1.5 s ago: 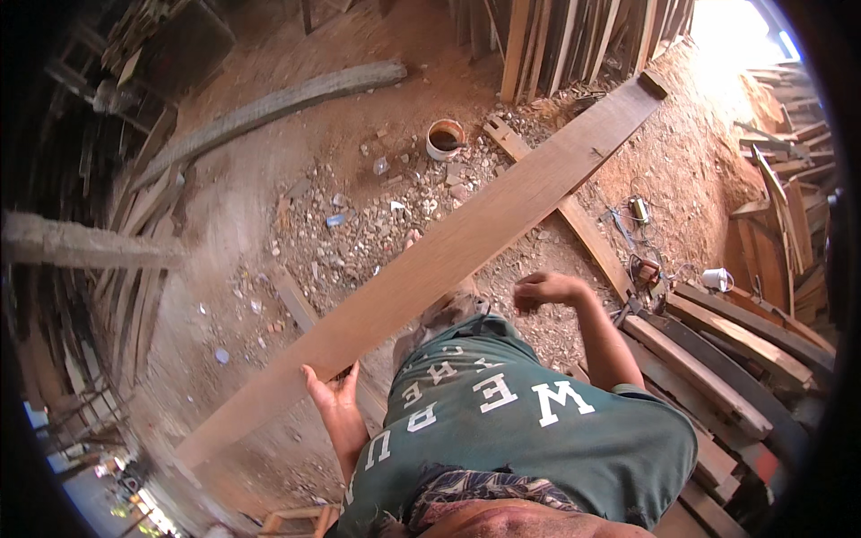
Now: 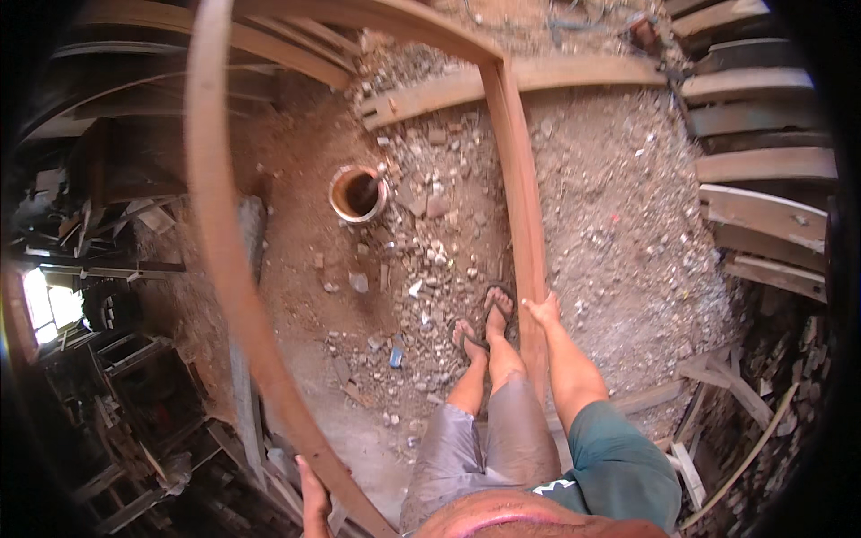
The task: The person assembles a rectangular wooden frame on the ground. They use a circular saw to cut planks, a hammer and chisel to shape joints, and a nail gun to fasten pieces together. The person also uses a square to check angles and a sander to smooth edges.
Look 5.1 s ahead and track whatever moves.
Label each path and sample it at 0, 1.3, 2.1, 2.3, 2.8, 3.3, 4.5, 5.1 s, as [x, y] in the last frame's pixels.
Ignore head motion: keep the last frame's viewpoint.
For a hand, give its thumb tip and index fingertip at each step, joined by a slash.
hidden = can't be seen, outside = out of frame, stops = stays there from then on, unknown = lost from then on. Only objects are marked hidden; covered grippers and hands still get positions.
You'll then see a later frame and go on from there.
three-sided wooden door frame: [397, 19] [505, 59] [433, 236] [522, 71] [541, 72] stops
orange electric hand planer: [644, 34] [644, 34] [644, 34] [644, 34] [644, 34] [644, 34] [639, 34] [701, 54]
left hand: [303, 458]/[331, 458] [427, 371]/[436, 371] [444, 343]/[447, 349] [484, 379]/[468, 384] [536, 327]/[522, 319] [586, 238]/[573, 238] [681, 118]/[674, 124] [713, 130]/[706, 129]
right hand: [523, 302]/[551, 291] [670, 276]/[683, 275] [669, 274]/[683, 271] [651, 322]/[663, 320] [644, 352]/[640, 359] [703, 258]/[697, 267] [646, 29]/[646, 27] [712, 51]/[709, 56]

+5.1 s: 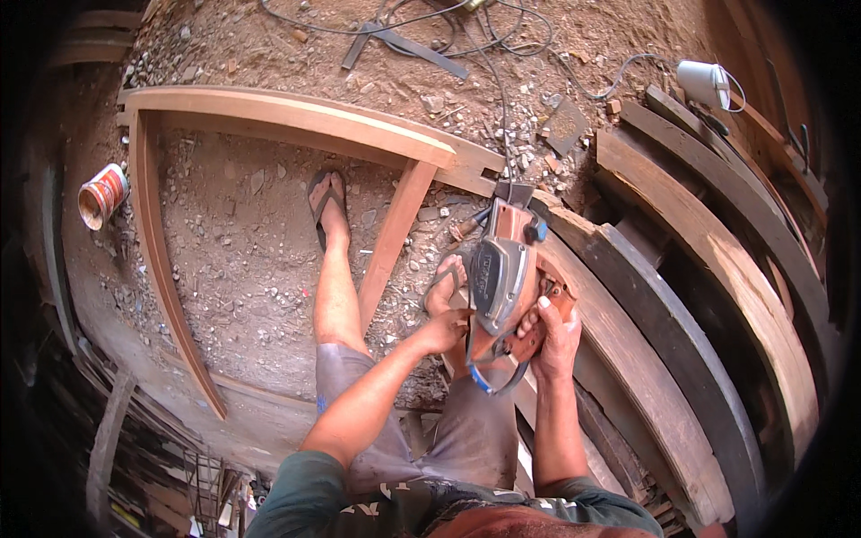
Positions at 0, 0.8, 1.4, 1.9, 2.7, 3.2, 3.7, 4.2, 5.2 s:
orange electric hand planer: [511, 282] [476, 168] [448, 160] [407, 145] [291, 114] [232, 101] [187, 97] [151, 99] [125, 96]
left hand: [466, 322]/[470, 304] [435, 315]/[430, 298] [437, 311]/[433, 294] [437, 308]/[434, 291] [425, 290]/[424, 274] [411, 273]/[413, 256] [385, 242]/[387, 226] [353, 212]/[358, 198] [333, 208]/[340, 197]
right hand: [543, 299]/[543, 282] [502, 193]/[501, 183] [478, 190]/[472, 177] [429, 171]/[430, 159] [306, 130]/[302, 115] [235, 116]/[240, 99] [189, 104]/[194, 94] [147, 109]/[157, 94] [115, 104]/[124, 90]

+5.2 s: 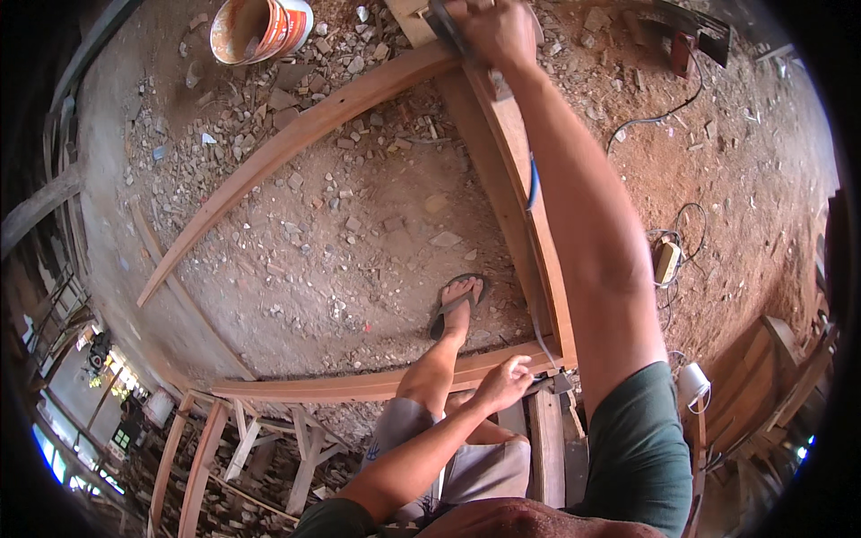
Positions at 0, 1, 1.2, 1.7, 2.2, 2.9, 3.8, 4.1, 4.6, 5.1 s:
orange electric hand planer: [471, 20] [584, 462] [576, 453] [576, 381] [572, 370] [569, 335] [555, 256] [544, 210] [515, 124] [484, 65]
left hand: [531, 376]/[527, 359] [510, 413]/[518, 384] [498, 426]/[510, 411] [467, 456]/[465, 444] [478, 450]/[475, 446] [484, 461]/[481, 459] [516, 457]/[519, 459] [528, 448]/[533, 450] [547, 415]/[555, 419] [549, 383]/[562, 387]
right hand: [464, 15]/[481, 16] [578, 473]/[577, 468] [573, 460]/[574, 453] [567, 406]/[573, 400] [569, 394]/[573, 388] [571, 362]/[575, 352] [559, 288]/[569, 268] [551, 245]/[559, 224] [527, 152]/[531, 140] [488, 79]/[503, 77]

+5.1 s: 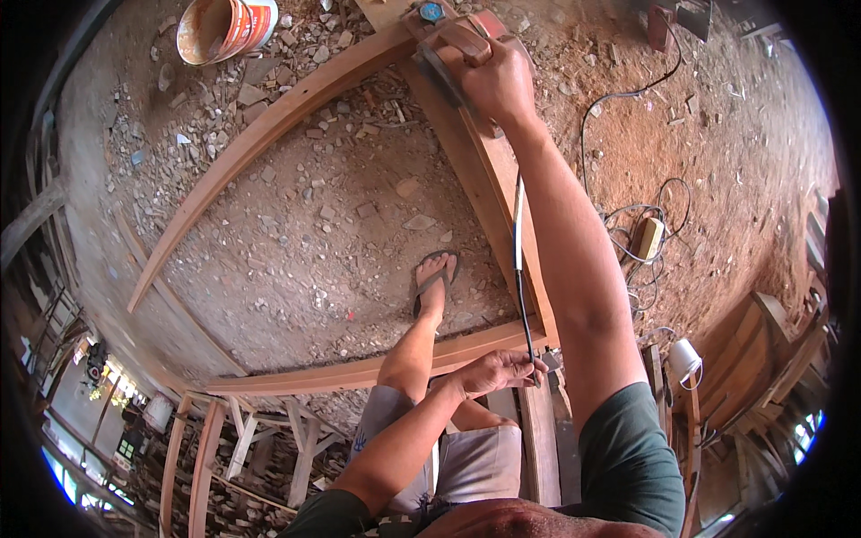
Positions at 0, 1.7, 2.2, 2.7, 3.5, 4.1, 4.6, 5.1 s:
orange electric hand planer: [457, 43] [612, 323] [617, 327] [612, 338] stops
metal try square: [597, 240] [597, 240] [597, 240] [597, 240] [594, 250] [588, 333] [547, 354] [548, 355]
black pen: hidden hidden hidden hidden [465, 407] [475, 408] [497, 413] [528, 398]
left hand: [529, 367]/[543, 371] [486, 422]/[489, 403] [483, 412]/[483, 391] [478, 339]/[479, 327] [586, 209]/[585, 186] [602, 288]/[604, 274] [547, 327]/[556, 313] [545, 328]/[558, 314]
right hand: [456, 57]/[474, 54] [612, 335]/[614, 327] [612, 347]/[627, 344] [691, 521]/[696, 521] [459, 408]/[459, 408] [469, 405]/[471, 404] [494, 406]/[494, 403] [529, 392]/[530, 388]

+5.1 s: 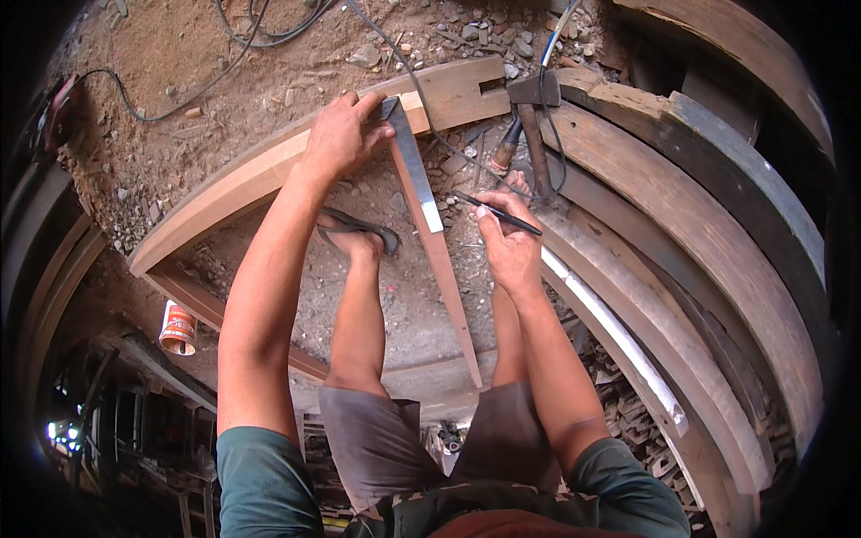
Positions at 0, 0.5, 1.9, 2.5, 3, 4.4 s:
metal try square: [410, 156] [410, 155] [168, 346] [151, 261] [175, 259] [164, 266]
black pen: [498, 214] [465, 176] [191, 354] [108, 243] [144, 217] [133, 236]
left hand: [388, 130]/[377, 98] [389, 130]/[377, 97] [226, 365]/[204, 342] [180, 296]/[183, 294] [141, 241]/[147, 264] [142, 231]/[149, 258]
right hand: [480, 211]/[480, 200] [453, 176]/[450, 162] [203, 370]/[197, 357] [116, 255]/[120, 242] [150, 229]/[154, 214] [130, 244]/[134, 230]

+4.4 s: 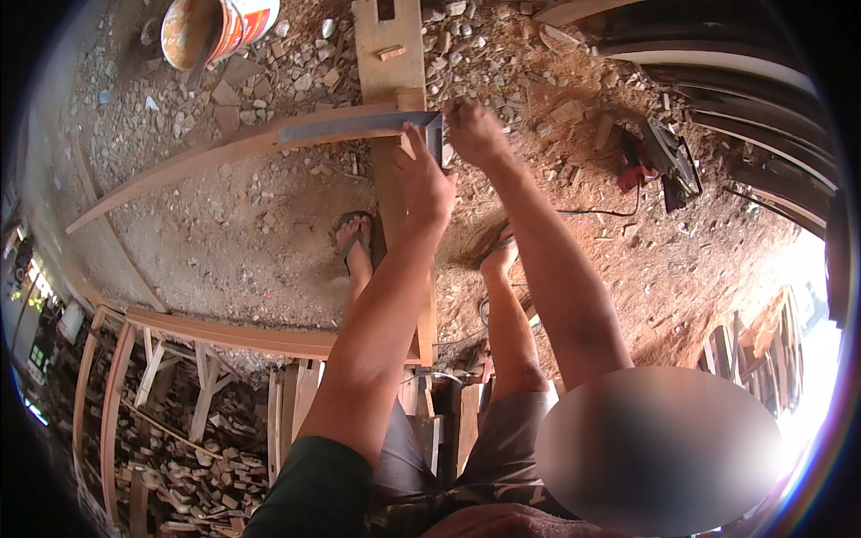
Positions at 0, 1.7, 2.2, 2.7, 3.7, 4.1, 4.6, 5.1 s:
metal try square: [370, 124] [506, 64] stops
red circular saw: [657, 159] [657, 159] [657, 159] [657, 159] outside outside outside [382, 482]

